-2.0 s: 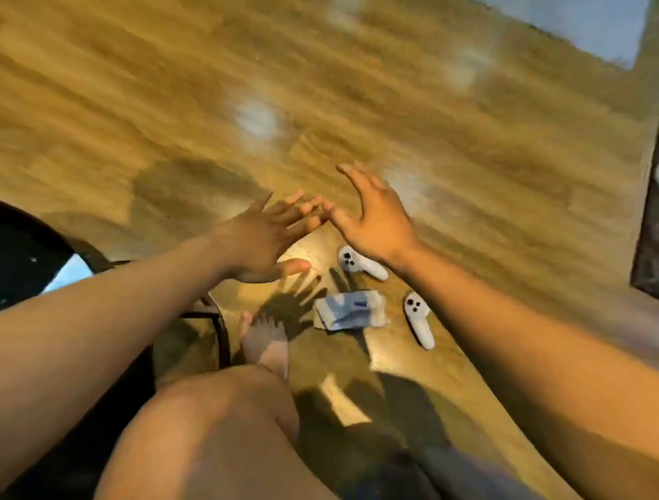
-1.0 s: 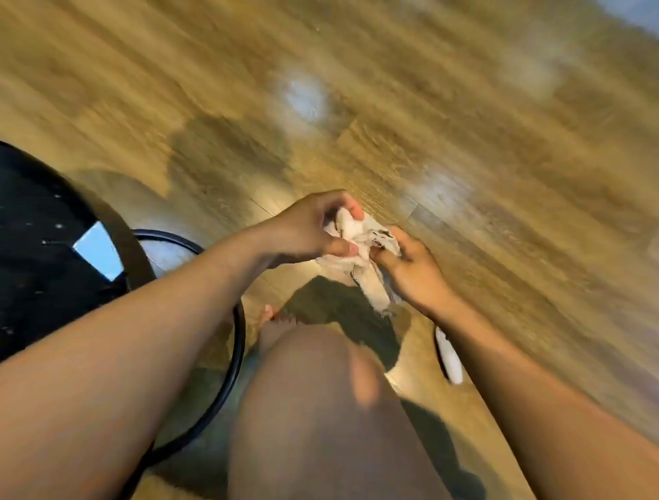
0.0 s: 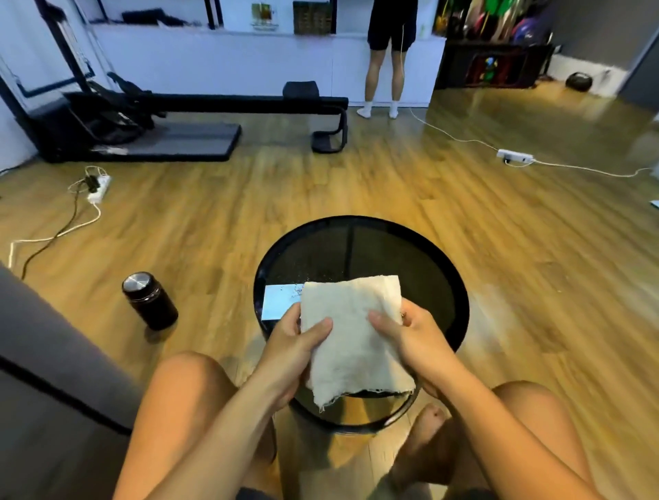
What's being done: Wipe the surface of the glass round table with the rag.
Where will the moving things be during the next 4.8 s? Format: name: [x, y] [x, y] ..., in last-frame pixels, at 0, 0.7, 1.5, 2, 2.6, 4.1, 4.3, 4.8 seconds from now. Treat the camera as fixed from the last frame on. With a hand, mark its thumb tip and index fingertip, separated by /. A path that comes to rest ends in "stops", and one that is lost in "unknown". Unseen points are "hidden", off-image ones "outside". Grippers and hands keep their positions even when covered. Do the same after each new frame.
white cloth rag: [353, 335] [371, 394] [417, 371] [418, 364] [427, 345] [432, 273] [430, 259] [401, 337]
left hand: [330, 322]/[327, 305] [352, 373]/[353, 363] [393, 371]/[390, 353] [384, 375]/[389, 361] [384, 377]/[383, 351] [384, 374]/[386, 351] [385, 373]/[387, 350] [381, 376]/[381, 356]
right hand: [367, 309]/[365, 302] [397, 367]/[385, 356] [432, 347]/[437, 341] [436, 354]/[446, 335] [419, 353]/[429, 331] [440, 292]/[439, 265] [438, 277]/[438, 256] [399, 353]/[404, 340]

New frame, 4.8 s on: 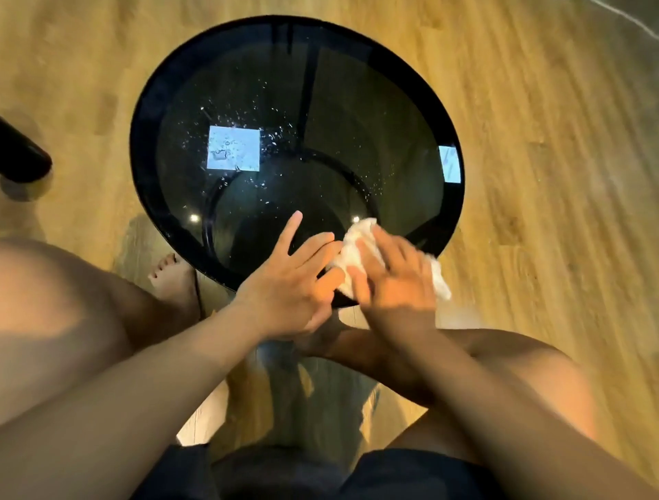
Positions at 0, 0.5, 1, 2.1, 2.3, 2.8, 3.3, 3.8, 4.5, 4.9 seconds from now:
white cloth rag: [366, 253] [436, 102] [368, 254] [395, 163] [357, 241] [393, 166] [394, 141] [348, 271] [389, 116] [332, 291]
left hand: [328, 294]/[331, 267] [326, 292]/[330, 263] [336, 281]/[335, 242] [321, 287]/[312, 230] [320, 279]/[308, 227] [318, 280]/[307, 229] [318, 277]/[303, 224] [312, 275]/[301, 224] [315, 278]/[300, 230] [278, 271]/[273, 236]
right hand: [358, 267]/[366, 245] [435, 109]/[442, 104] [347, 276]/[355, 253] [386, 141]/[396, 130] [335, 248]/[345, 232] [381, 133]/[396, 130] [380, 120]/[395, 123] [321, 239]/[337, 227] [376, 94]/[392, 98] [287, 295]/[298, 272]

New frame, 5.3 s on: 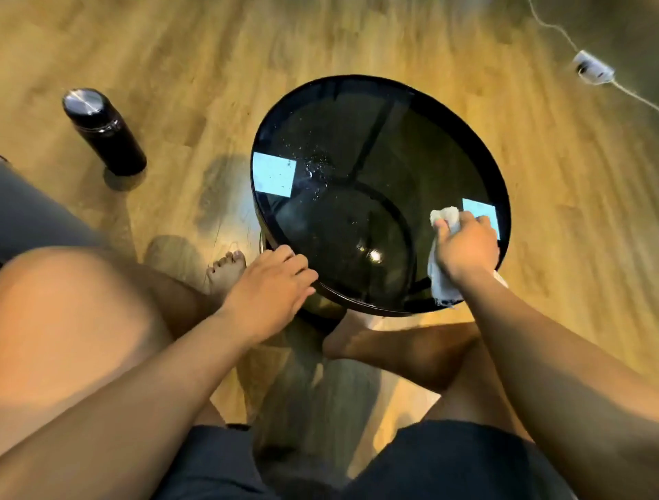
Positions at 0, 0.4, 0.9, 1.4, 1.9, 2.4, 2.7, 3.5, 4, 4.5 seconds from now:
white cloth rag: [448, 260] [356, 301] [392, 329] [473, 298] [356, 290] [364, 268] [428, 257] [376, 300] [377, 282] [341, 251]
left hand: [311, 290]/[311, 280] [306, 270]/[300, 267] [321, 282]/[306, 264] [349, 285]/[339, 277] [299, 276]/[292, 260] [298, 260]/[293, 252] [306, 279]/[302, 276] [377, 258]/[367, 268] [339, 252]/[320, 247] [275, 224]/[259, 210]
right hand: [435, 224]/[448, 230] [344, 273]/[354, 266] [375, 299]/[390, 304] [458, 258]/[471, 267] [328, 257]/[343, 256] [326, 240]/[339, 240] [423, 223]/[436, 225] [390, 234]/[363, 255] [384, 241]/[391, 225] [315, 276]/[310, 241]

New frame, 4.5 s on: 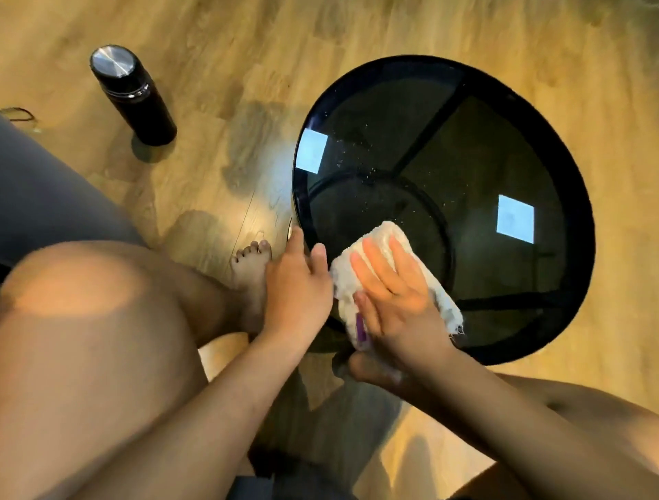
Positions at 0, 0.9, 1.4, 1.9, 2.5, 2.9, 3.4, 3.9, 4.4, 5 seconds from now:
white cloth rag: [389, 280] [398, 304] [350, 207] [370, 296] [366, 160] [398, 261] [394, 223] [390, 205] [404, 288] [392, 252]
left hand: [317, 242]/[298, 220] [303, 225]/[296, 203] [286, 203]/[298, 224] [309, 201]/[304, 191] [356, 222]/[325, 174] [375, 242]/[357, 187] [380, 244]/[362, 189] [377, 241]/[358, 188] [374, 237]/[351, 183] [373, 234]/[344, 181]
right hand: [355, 306]/[353, 263] [364, 351]/[367, 295] [323, 186]/[327, 161] [344, 319]/[344, 281] [345, 151]/[352, 120] [379, 284]/[377, 245] [364, 234]/[367, 203] [372, 229]/[366, 201] [387, 284]/[383, 259] [379, 258]/[370, 234]

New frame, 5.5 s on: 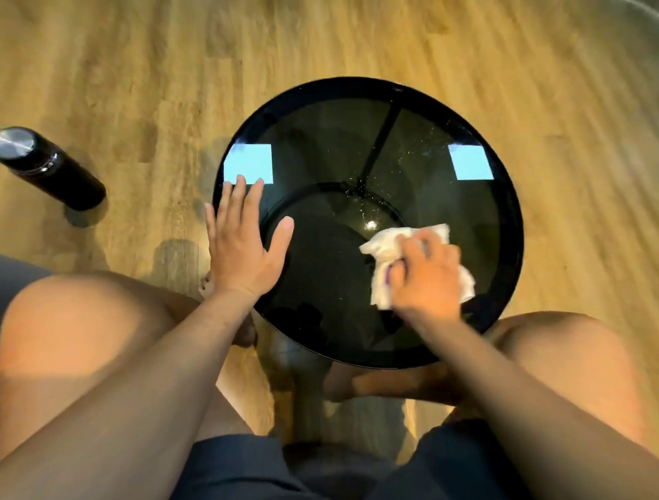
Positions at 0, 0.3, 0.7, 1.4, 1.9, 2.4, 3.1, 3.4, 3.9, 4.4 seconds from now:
white cloth rag: [407, 263] [330, 264] [437, 244] [433, 232] [475, 222] [372, 224] [414, 221] [394, 209] [459, 216] [452, 213]
left hand: [284, 215]/[257, 181] [283, 216]/[259, 183] [284, 216]/[259, 183] [281, 216]/[254, 183] [295, 224]/[275, 188] [289, 224]/[269, 188] [291, 227]/[273, 191] [284, 221]/[264, 188] stops
right hand: [388, 266]/[390, 249] [303, 270]/[302, 251] [423, 226]/[432, 223] [397, 217]/[405, 212] [478, 194]/[487, 198] [382, 205]/[386, 197] [410, 198]/[415, 191] [360, 194]/[365, 193] [460, 192]/[469, 195] [447, 184]/[457, 181]

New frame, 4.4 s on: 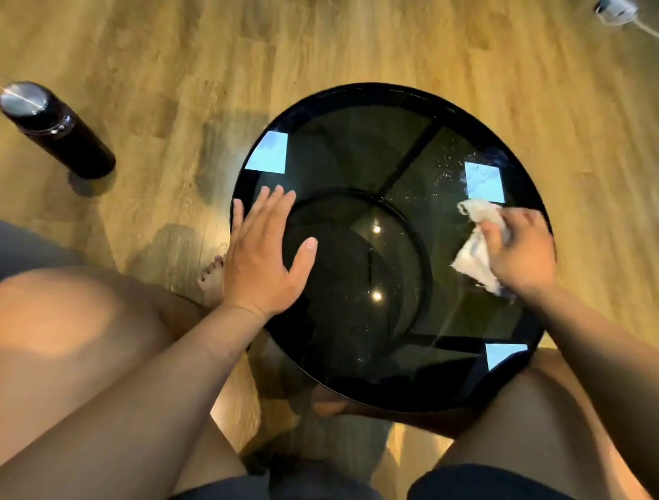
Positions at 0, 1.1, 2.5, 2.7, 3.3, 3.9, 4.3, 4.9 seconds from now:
white cloth rag: [484, 247] [360, 295] [371, 239] [373, 127] [390, 301] [407, 155] [406, 140] [414, 261]
left hand: [308, 234]/[289, 192] [306, 237]/[292, 201] [319, 240]/[297, 198] [320, 245]/[299, 200] [338, 251]/[321, 196] [368, 252]/[353, 198] [368, 244]/[353, 193] [371, 248]/[354, 196]
right hand: [485, 217]/[493, 213] [344, 281]/[344, 267] [367, 204]/[377, 203] [372, 94]/[387, 89] [384, 279]/[393, 272] [410, 117]/[423, 114] [409, 115]/[424, 117] [416, 227]/[428, 227]

